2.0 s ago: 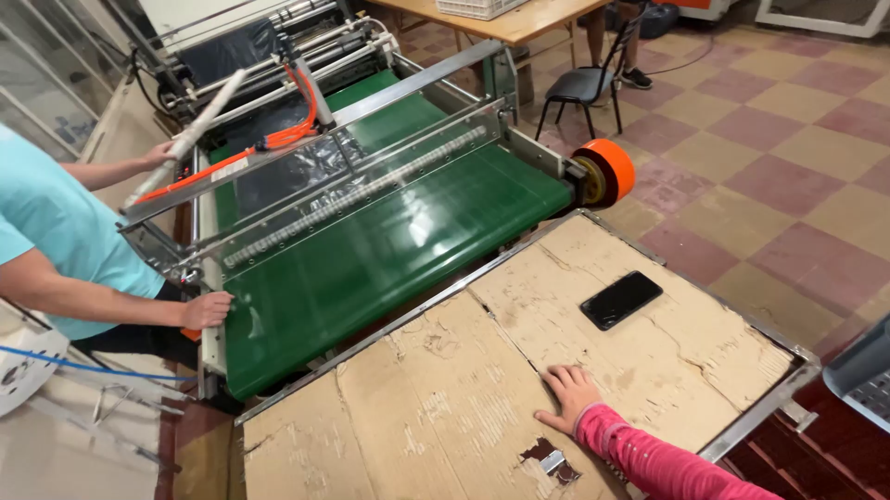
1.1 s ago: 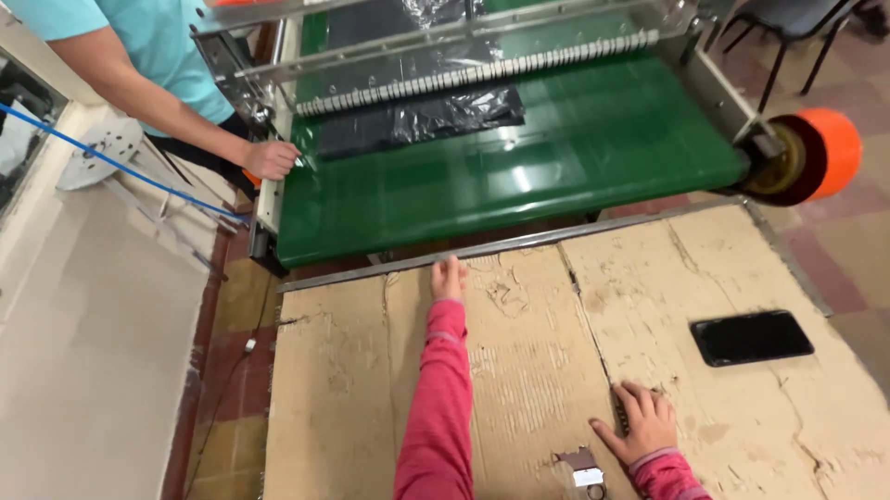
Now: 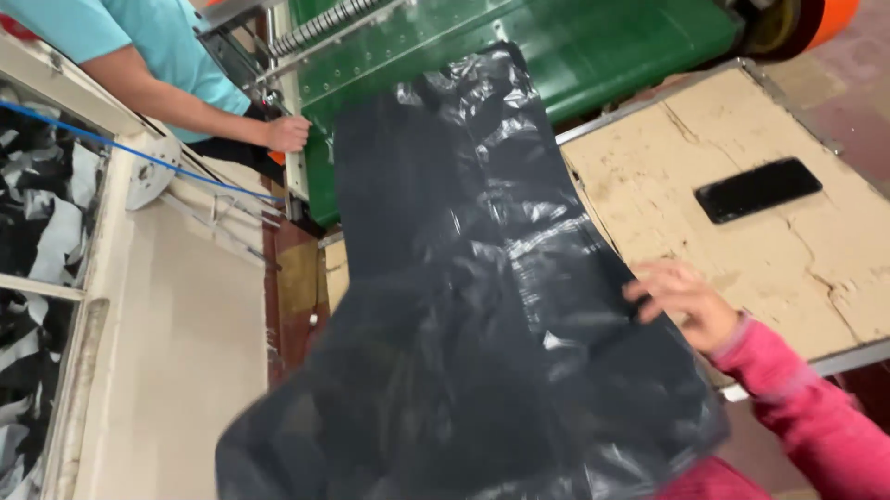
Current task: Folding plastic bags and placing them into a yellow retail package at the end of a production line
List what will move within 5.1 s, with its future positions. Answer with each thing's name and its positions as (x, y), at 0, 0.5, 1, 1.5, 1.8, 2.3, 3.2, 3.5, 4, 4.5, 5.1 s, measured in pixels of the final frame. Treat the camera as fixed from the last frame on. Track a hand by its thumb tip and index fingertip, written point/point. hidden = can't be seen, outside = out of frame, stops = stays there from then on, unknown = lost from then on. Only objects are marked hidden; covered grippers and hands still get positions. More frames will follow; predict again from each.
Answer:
black plastic garbage bags: (459, 170) (482, 260) (488, 236) (496, 256) (496, 265) (493, 241) (505, 240) (500, 232) (493, 246) (487, 239) (516, 279)
right hand: (657, 343)/(640, 320) (679, 267)/(667, 258) (632, 261)/(631, 263) (666, 301)/(669, 302) (628, 357)/(629, 334) (558, 296)/(559, 254) (554, 155)/(579, 129) (553, 137)/(558, 124) (616, 222)/(611, 217) (494, 255)/(490, 221) (579, 188)/(581, 173)

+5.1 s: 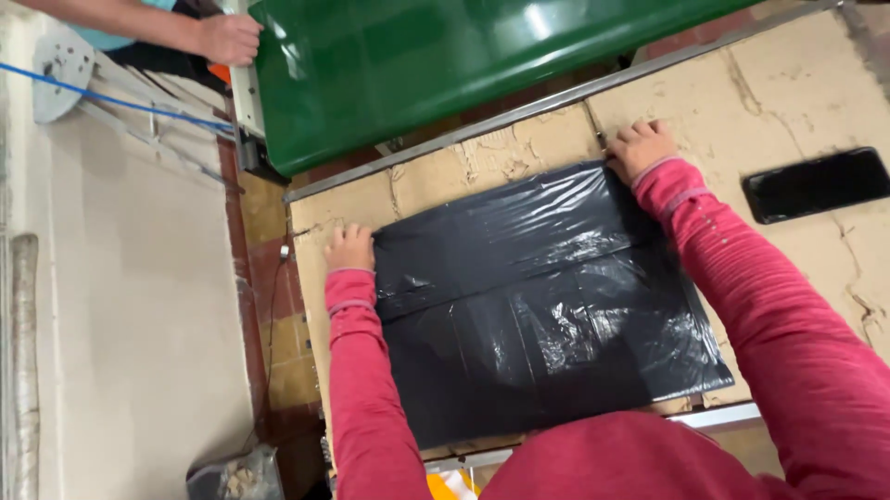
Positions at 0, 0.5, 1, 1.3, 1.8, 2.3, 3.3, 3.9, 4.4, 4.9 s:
black plastic garbage bags: (535, 306) (539, 281) (540, 282) (541, 270) (539, 281) (555, 329) (591, 291) (582, 317) (589, 313) (595, 310)
yellow retail package: (445, 486) (445, 486) (445, 486) (445, 486) (445, 486) (445, 486) (445, 486) (445, 486) outside outside
left hand: (370, 239)/(365, 235) (348, 307)/(356, 308) (465, 340)/(455, 316) (535, 302)/(520, 254) (459, 362)/(431, 320) (535, 372)/(533, 366) (540, 267)/(516, 260) (516, 330)/(500, 319) outside outside
right hand: (606, 164)/(611, 147) (703, 219)/(700, 224) (611, 328)/(611, 298) (527, 272)/(536, 232) (600, 269)/(620, 225) (545, 409)/(544, 395) (658, 322)/(670, 321) (614, 288)/(622, 272) unknown

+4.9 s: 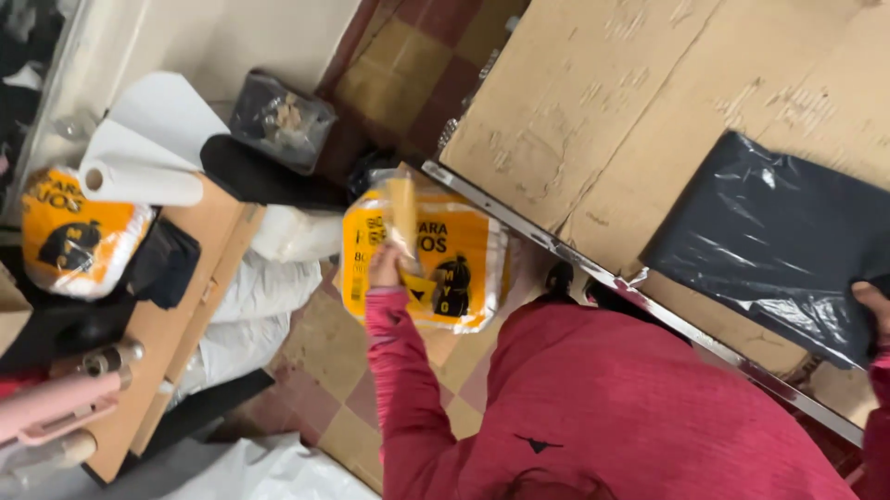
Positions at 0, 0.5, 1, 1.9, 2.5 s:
black plastic garbage bags: (772, 247) (782, 321) (771, 318) (692, 230) (656, 274)
yellow retail package: (396, 229) (710, 95) (748, 94) (791, 43) (751, 162)
left hand: (401, 249)/(401, 247) (752, 158)/(751, 155) (726, 194)/(756, 169) (618, 160)/(627, 131) (596, 238)/(619, 215)
right hand: (844, 282)/(831, 290) (847, 376)/(841, 359) (819, 359)/(826, 350) (750, 307)/(730, 301) (751, 266)/(741, 275)

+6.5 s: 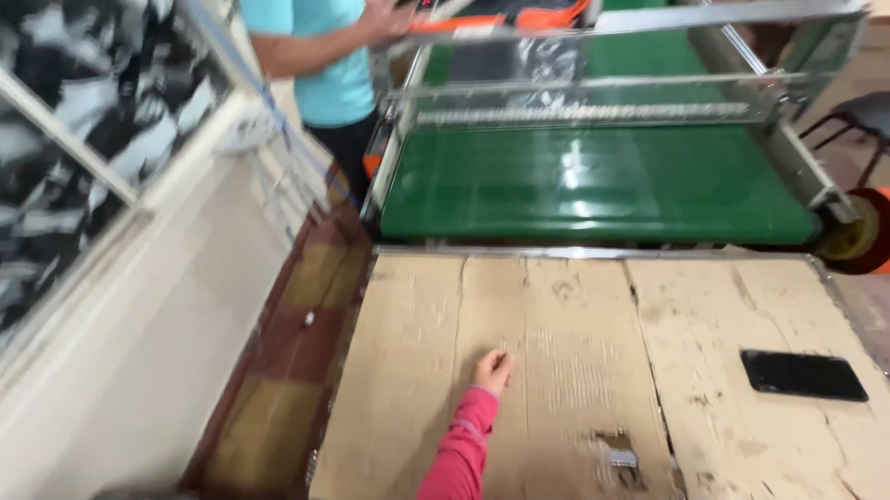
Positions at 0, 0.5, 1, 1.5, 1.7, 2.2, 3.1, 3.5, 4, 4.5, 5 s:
black plastic garbage bags: (515, 69) (515, 69) (515, 175) (537, 265) (518, 319) (563, 335) (669, 354) (613, 262) (589, 250) (590, 283) (556, 279)
left hand: (513, 353)/(514, 355) (499, 275)/(500, 283) (469, 253)/(481, 268) (450, 455)/outside outside outside/(541, 493) outside/(321, 499) (430, 234)/(417, 196) (403, 422)/(393, 436) (432, 423)/(416, 408) (563, 334)/(551, 304)

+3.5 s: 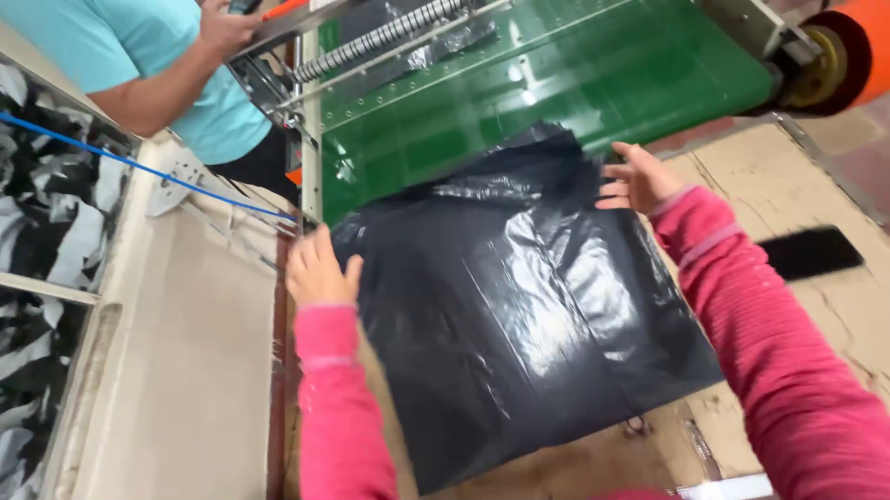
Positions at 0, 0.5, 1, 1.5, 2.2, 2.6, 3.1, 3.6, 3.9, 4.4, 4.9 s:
black plastic garbage bags: (521, 306) (503, 277) (512, 323) (495, 290) (472, 271) (477, 267) (516, 278) (525, 241) (549, 312) (545, 302) (571, 285)
left hand: (359, 270)/(326, 238) (419, 440)/(414, 457) (443, 438)/(423, 428) (541, 307)/(521, 277) (371, 315)/(399, 308) (390, 328)/(372, 319) (408, 319)/(401, 306) (366, 342)/(369, 337) (423, 441)/(432, 435) (546, 361)/(545, 323) (459, 413)/(437, 385)
right hand: (621, 162)/(619, 157) (675, 340)/(698, 352) (711, 380)/(728, 372) (571, 222)/(598, 198) (630, 238)/(623, 243) (634, 234)/(618, 228) (599, 248)/(591, 218) (671, 249)/(667, 245) (704, 351)/(696, 345) (516, 345)/(520, 307) (582, 339)/(597, 291)

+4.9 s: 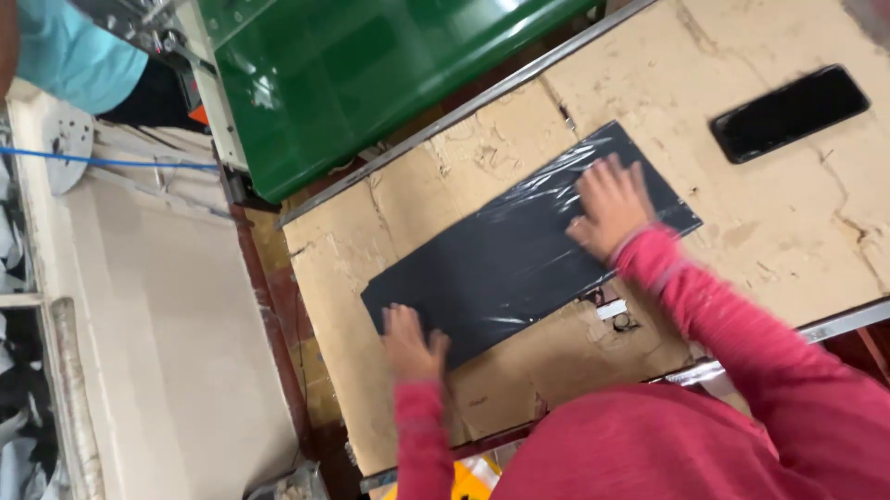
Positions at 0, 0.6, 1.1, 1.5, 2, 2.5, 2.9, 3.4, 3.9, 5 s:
black plastic garbage bags: (526, 250) (552, 286) (569, 254) (578, 254) (552, 287) (558, 285) (572, 307) (670, 334) (648, 351) (532, 366)
yellow retail package: (466, 481) (466, 481) (466, 481) (466, 481) (466, 481) outside outside (442, 264) (448, 265) (421, 270)
left hand: (444, 338)/(417, 316) (514, 320)/(510, 306) (499, 278)/(492, 292) (536, 235)/(524, 229) (471, 491)/(474, 485) outside outside (518, 292)/(517, 290) (513, 305)/(505, 292) (442, 367)/(426, 351)
right hand: (558, 240)/(570, 186) (560, 352)/(568, 349) (612, 325)/(624, 328) (634, 233)/(649, 177) (572, 259)/(583, 245) (583, 264)/(597, 253) (612, 288)/(612, 269) (743, 329)/(732, 317) (716, 332)/(714, 336) (599, 378)/(613, 396)

